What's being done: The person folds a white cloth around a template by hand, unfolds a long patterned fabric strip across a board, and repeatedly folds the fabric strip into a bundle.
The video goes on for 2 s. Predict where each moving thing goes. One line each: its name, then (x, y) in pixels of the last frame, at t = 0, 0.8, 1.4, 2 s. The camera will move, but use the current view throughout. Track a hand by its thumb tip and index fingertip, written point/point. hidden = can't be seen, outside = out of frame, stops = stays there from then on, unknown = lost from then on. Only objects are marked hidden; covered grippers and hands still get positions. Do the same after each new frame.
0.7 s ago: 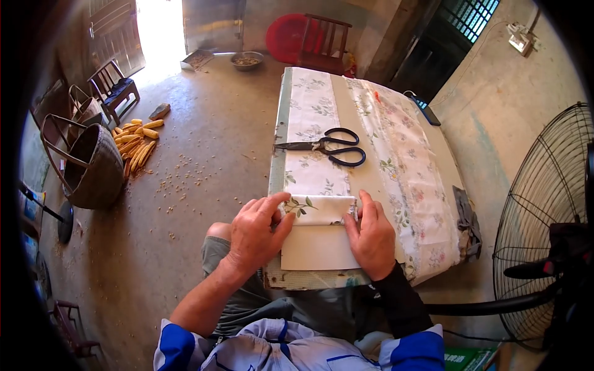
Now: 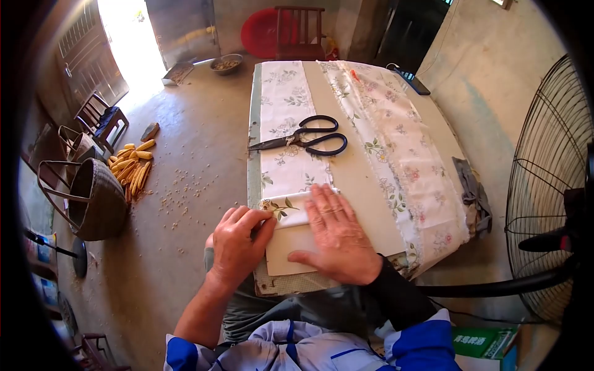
black-handled scissors: (302, 139) (302, 139) (302, 139) (290, 92)
left hand: (269, 220)/(266, 216) (333, 257)/(307, 200) (319, 256)/(295, 202) (315, 255)/(295, 204)
right hand: (288, 257)/(311, 198) (306, 245)/(323, 198) (307, 175)/(307, 152) (291, 95)/(293, 93)

